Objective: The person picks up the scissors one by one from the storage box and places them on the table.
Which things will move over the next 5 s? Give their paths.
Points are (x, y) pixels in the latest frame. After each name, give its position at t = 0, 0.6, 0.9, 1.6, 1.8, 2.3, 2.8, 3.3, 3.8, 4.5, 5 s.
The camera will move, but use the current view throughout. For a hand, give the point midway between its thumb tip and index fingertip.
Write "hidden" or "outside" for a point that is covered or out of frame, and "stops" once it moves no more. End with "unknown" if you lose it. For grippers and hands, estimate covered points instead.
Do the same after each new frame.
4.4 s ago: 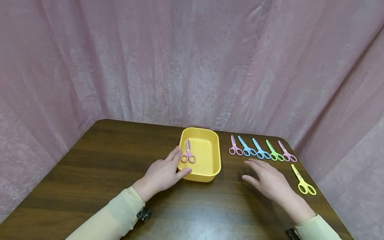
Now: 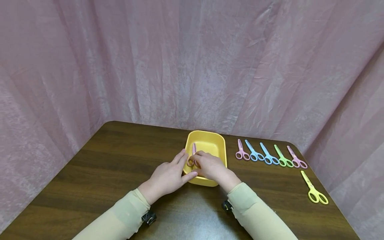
pink scissors: (194, 155) (194, 157) (194, 157) (194, 157) (194, 157) (194, 157) (195, 156) (195, 156) (195, 154) (199, 151) (205, 149)
right hand: (190, 168) (190, 168) (191, 168) (190, 166) (190, 167) (191, 168) (192, 167) (192, 168) (192, 164) (197, 161) (203, 161)

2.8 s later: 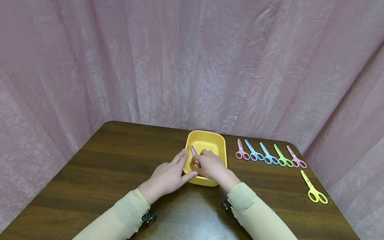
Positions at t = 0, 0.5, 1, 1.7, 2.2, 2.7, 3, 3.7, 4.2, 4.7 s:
pink scissors: (195, 156) (195, 156) (195, 154) (199, 151) (205, 149) (215, 152) (222, 155) (232, 155) (235, 158) (237, 161)
right hand: (192, 167) (192, 167) (192, 163) (197, 161) (203, 161) (213, 165) (219, 167) (229, 168) (232, 169) (233, 173)

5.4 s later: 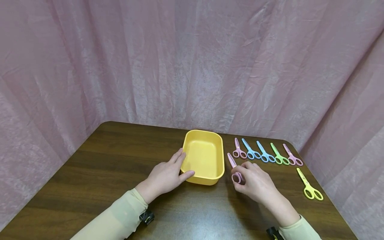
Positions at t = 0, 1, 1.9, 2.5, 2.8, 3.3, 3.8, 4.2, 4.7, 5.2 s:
pink scissors: (235, 167) (237, 173) (238, 174) (239, 175) (239, 175) (249, 177) (259, 178) (267, 180) (277, 180) (283, 179)
right hand: (233, 179) (235, 183) (230, 183) (230, 189) (232, 190) (241, 191) (251, 191) (258, 191) (266, 190) (273, 190)

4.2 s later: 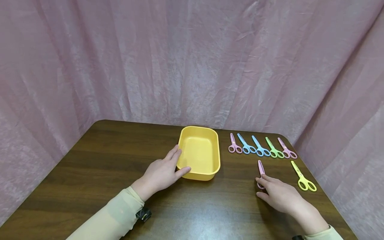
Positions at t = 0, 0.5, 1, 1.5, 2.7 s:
pink scissors: (263, 174) (272, 174) (278, 173) (281, 173) (284, 173)
right hand: (254, 185) (262, 184) (269, 183) (272, 183) (276, 183)

